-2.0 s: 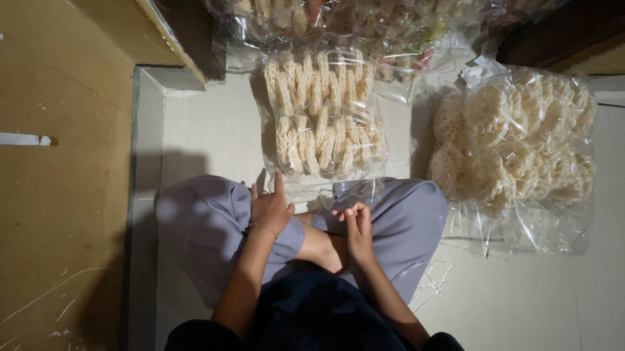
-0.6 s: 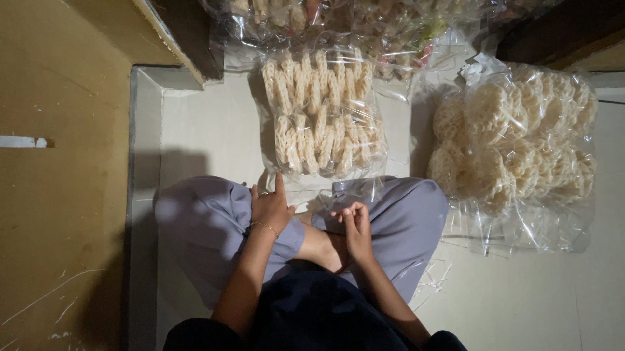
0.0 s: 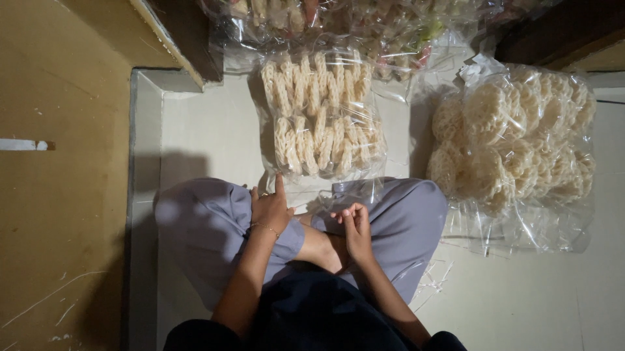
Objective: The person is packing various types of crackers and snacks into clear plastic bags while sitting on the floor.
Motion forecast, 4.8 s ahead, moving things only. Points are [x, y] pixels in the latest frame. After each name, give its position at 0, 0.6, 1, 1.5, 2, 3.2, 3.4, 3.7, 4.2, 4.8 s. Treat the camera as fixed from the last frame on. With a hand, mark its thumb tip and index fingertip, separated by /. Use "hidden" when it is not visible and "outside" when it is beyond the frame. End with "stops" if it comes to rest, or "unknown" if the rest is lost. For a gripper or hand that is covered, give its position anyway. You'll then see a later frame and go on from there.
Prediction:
right hand: [346, 210]/[346, 211] [346, 212]/[346, 212] [347, 214]/[346, 215] [344, 220]/[344, 222] [352, 235]/[355, 234] [387, 267]/[392, 263] [393, 272]/[398, 269] [402, 279]/[406, 276] [413, 287]/[418, 287] [419, 293]/[425, 291]

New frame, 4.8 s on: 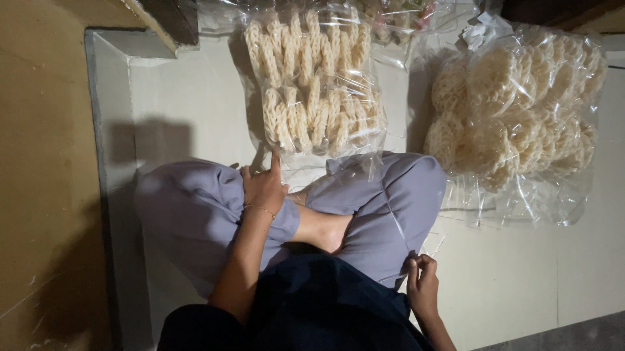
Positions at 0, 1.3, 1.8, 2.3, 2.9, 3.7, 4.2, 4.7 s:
right hand: [412, 263]/[417, 261] [407, 278]/[413, 271] [404, 284]/[405, 280] [402, 325]/[407, 318] [454, 246]/[460, 238] [367, 200]/[409, 177] [357, 175]/[392, 157] [357, 165]/[381, 154]

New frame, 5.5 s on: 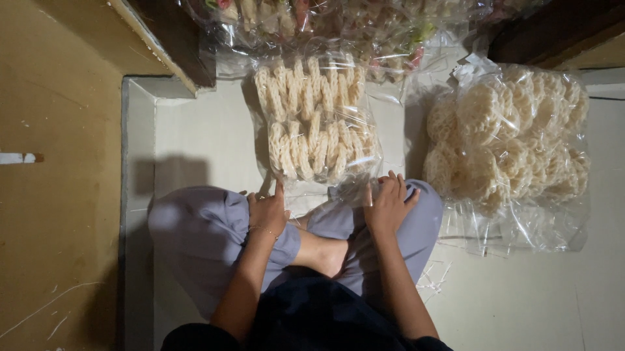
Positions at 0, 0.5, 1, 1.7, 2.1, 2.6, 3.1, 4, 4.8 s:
clear bag of cream lattice crackers: [317, 124] [317, 124] [317, 124] [317, 122] [315, 125] [317, 153] [313, 192] [317, 155] [317, 155]
left hand: [288, 211]/[277, 178] [288, 210]/[277, 178] [288, 210]/[278, 177] [288, 208]/[274, 176] [279, 207]/[260, 168] [263, 219]/[251, 169] [223, 181]/[214, 128] [261, 177]/[241, 144] [262, 174]/[242, 143]
right hand: [369, 187]/[381, 184] [362, 194]/[383, 178] [370, 192]/[383, 179] [382, 189]/[382, 185] [383, 199]/[384, 188] [409, 195]/[407, 192] [444, 183]/[437, 184] [462, 160]/[457, 133] [425, 148]/[414, 145]

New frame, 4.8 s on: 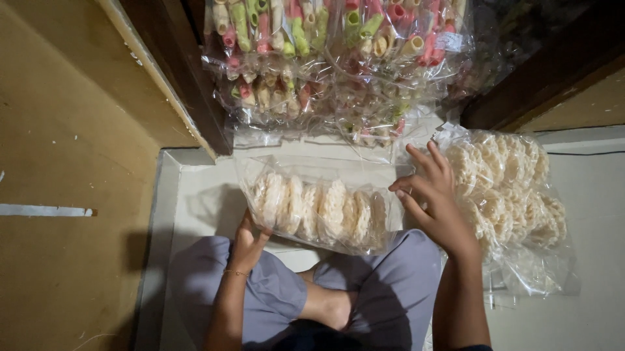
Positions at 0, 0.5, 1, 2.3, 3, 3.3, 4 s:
right hand: [401, 193]/[392, 191] [430, 198]/[424, 201] [413, 212]/[416, 210] [422, 208]/[419, 207] [441, 211]/[440, 212] stops

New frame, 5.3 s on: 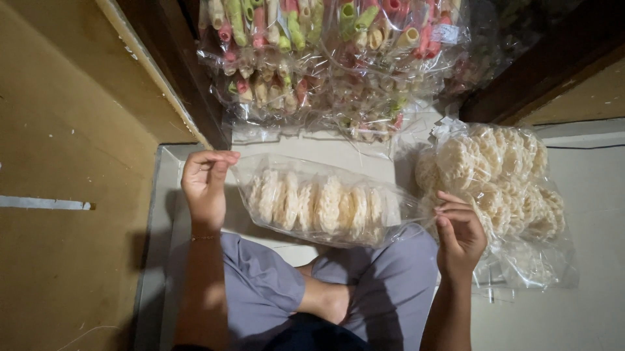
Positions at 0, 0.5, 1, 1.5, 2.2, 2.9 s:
left hand: [224, 159]/[222, 160] [210, 165]/[209, 167] [211, 164]/[209, 164] stops
right hand: [436, 215]/[438, 215] [448, 210]/[446, 212] [443, 216]/[457, 191] [433, 207]/[432, 204] stops

